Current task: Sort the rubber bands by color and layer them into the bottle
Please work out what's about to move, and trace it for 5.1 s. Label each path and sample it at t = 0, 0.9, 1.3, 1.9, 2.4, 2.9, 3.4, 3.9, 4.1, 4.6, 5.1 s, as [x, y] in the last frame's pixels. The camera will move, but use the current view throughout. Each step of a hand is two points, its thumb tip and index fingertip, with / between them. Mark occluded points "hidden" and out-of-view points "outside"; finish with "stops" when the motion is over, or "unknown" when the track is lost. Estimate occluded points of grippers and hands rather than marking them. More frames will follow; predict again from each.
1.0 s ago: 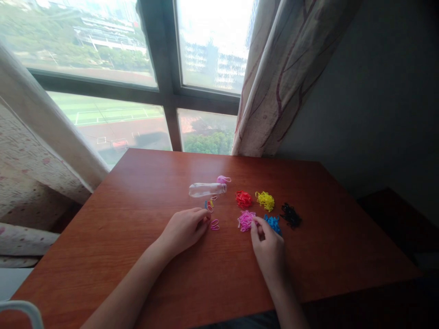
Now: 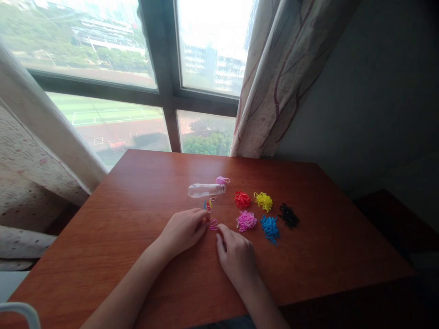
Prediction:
single pink rubber band: [213, 223] [230, 225] [244, 213] hidden hidden hidden hidden hidden hidden hidden hidden
single pink rubber band: [213, 228] [213, 228] [213, 228] [213, 228] [214, 223] [212, 220] [228, 225] [250, 218] [250, 220] hidden hidden
left hand: [206, 222]/[208, 225] [223, 227]/[225, 230] [242, 217]/[244, 216] [202, 214]/[205, 214] [205, 216]/[208, 216] [203, 215]/[206, 213] [203, 217]/[205, 219] [204, 218]/[206, 220] [204, 218]/[206, 221] [201, 214]/[202, 217] [202, 210]/[203, 208]
right hand: [222, 236]/[217, 228] [223, 248]/[216, 251] [222, 250]/[214, 248] [222, 245]/[215, 242] [211, 225]/[214, 225] [216, 224]/[214, 226] [234, 229]/[231, 233] [253, 220]/[250, 219] [253, 220]/[250, 217] [230, 229]/[224, 228] [222, 234]/[216, 236]

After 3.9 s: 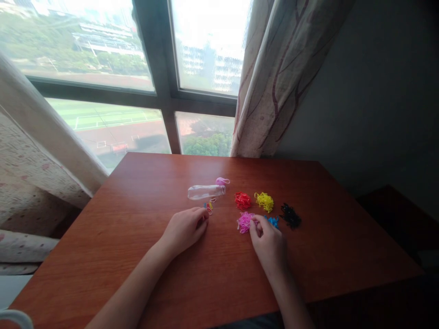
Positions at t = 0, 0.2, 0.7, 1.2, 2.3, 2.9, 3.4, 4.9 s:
pale pink rubber band: hidden hidden [210, 211] [210, 211] [209, 210] [224, 217] [241, 231] [241, 231]
left hand: [204, 220]/[207, 222] [204, 220]/[207, 223] [201, 216]/[202, 219] [203, 212]/[203, 210] [207, 214]/[207, 217] [220, 219]/[222, 220] [240, 217]/[243, 219] [207, 210]/[205, 212]
right hand: [254, 221]/[251, 220] [254, 221]/[251, 218] [231, 230]/[224, 230] [222, 236]/[217, 238] [222, 236]/[217, 237] [223, 242]/[217, 244] [224, 248]/[219, 250] [225, 245]/[217, 238]

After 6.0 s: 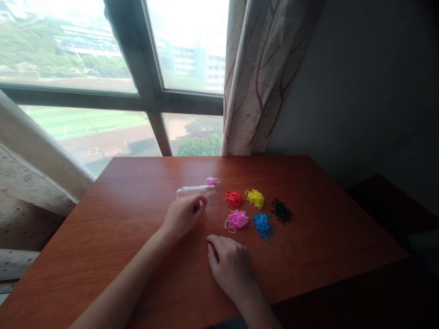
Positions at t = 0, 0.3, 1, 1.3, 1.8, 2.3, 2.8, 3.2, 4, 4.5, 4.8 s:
single blue rubber band: [194, 210] [194, 210] [194, 210] [199, 236] [267, 224] [264, 227] hidden hidden hidden hidden hidden
pale pink rubber band: hidden [202, 200] [202, 200] [202, 200] [202, 200] [202, 200] [202, 200] [203, 199] [211, 212] [224, 214] [221, 208]
single yellow rubber band: [201, 207] [201, 207] [201, 207] [201, 207] [201, 207] [201, 207] [201, 207] [200, 205] [206, 221] stops
left hand: [202, 206]/[204, 207] [185, 212]/[186, 213] [186, 211]/[187, 213] [191, 216]/[193, 219] [192, 216]/[194, 218] [192, 216]/[194, 218] [195, 208]/[198, 207] [200, 204]/[202, 202] [205, 215]/[207, 215] [225, 217]/[228, 217] [211, 211]/[213, 211]
right hand: [213, 247]/[206, 243] [201, 241]/[199, 240] [194, 213]/[196, 217] [204, 242]/[200, 244] [269, 225]/[269, 228] [262, 227]/[261, 227] [211, 244]/[205, 246] [209, 246]/[204, 249] [210, 247]/[205, 249] [210, 246]/[208, 252] [211, 246]/[206, 247]

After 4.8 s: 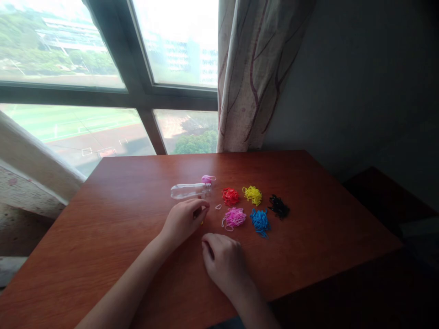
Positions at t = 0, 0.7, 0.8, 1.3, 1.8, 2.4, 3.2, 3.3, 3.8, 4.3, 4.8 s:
pale pink rubber band: [218, 207] [223, 220] stops
single yellow rubber band: [202, 221] [202, 221] [202, 221] [202, 221] [202, 221] [202, 221] [212, 236] [232, 223] [259, 189] [259, 192] hidden
left hand: [208, 210]/[210, 209] [217, 217]/[217, 221] [220, 219]/[220, 223] [195, 213]/[197, 214] [191, 216]/[193, 219] [192, 216]/[194, 220] [191, 216]/[194, 219] [192, 216]/[194, 218] [193, 215]/[193, 218] [192, 215]/[193, 218] [196, 223]/[199, 224]
right hand: [209, 245]/[204, 247] [208, 245]/[204, 248] [208, 244]/[204, 249] [210, 241]/[206, 243] [219, 238]/[219, 224] [207, 234]/[210, 228] [220, 240]/[217, 245] [238, 227]/[236, 231] [263, 192]/[262, 194] [264, 193]/[262, 194] [200, 228]/[196, 238]

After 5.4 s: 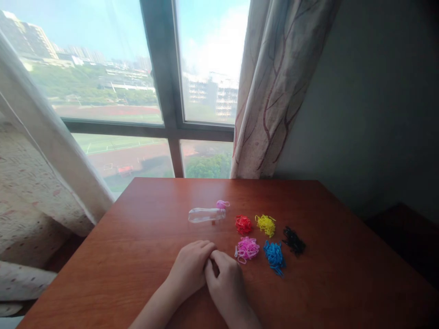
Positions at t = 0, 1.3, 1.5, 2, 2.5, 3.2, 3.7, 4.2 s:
clear plastic bottle: [206, 215] [206, 215] [206, 215] [208, 214] [208, 221] [202, 223] [200, 222] [204, 220]
left hand: [209, 263]/[213, 262] [208, 263]/[215, 260] [208, 263]/[215, 260] [209, 221]/[208, 206] [210, 227]/[212, 215] [205, 231]/[201, 219] stops
right hand: [213, 261]/[207, 269] [213, 264]/[206, 271] [214, 265]/[206, 271] [213, 266]/[204, 254] [212, 266]/[204, 258] [222, 301]/[213, 296] [241, 277]/[235, 254] [248, 287]/[241, 263]

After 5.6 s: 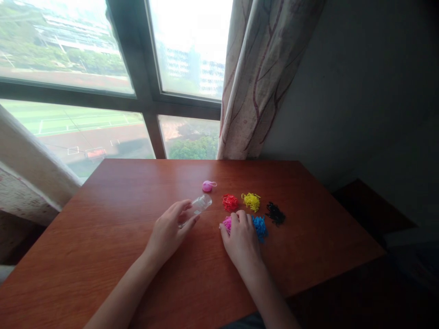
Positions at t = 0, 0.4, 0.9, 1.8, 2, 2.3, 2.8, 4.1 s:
clear plastic bottle: [195, 208] [195, 209] [196, 209] [197, 210] [198, 211] [199, 211] [201, 212] [217, 228]
bunch of pink rubber bands: [228, 224] [227, 223] [232, 223] [243, 222] [243, 222] [243, 223] [244, 225] [241, 206]
left hand: [196, 217]/[193, 205] [197, 217]/[192, 205] [198, 217]/[193, 206] [198, 218]/[195, 208] [198, 218]/[196, 208] [199, 219]/[198, 208] [200, 220]/[199, 210] [218, 236]/[216, 229]
right hand: [224, 224]/[229, 221] [218, 222]/[228, 219] [218, 220]/[221, 222] [235, 212]/[235, 222] [231, 223]/[232, 228] [225, 230]/[228, 233] [234, 215]/[237, 227] [244, 191]/[244, 200]

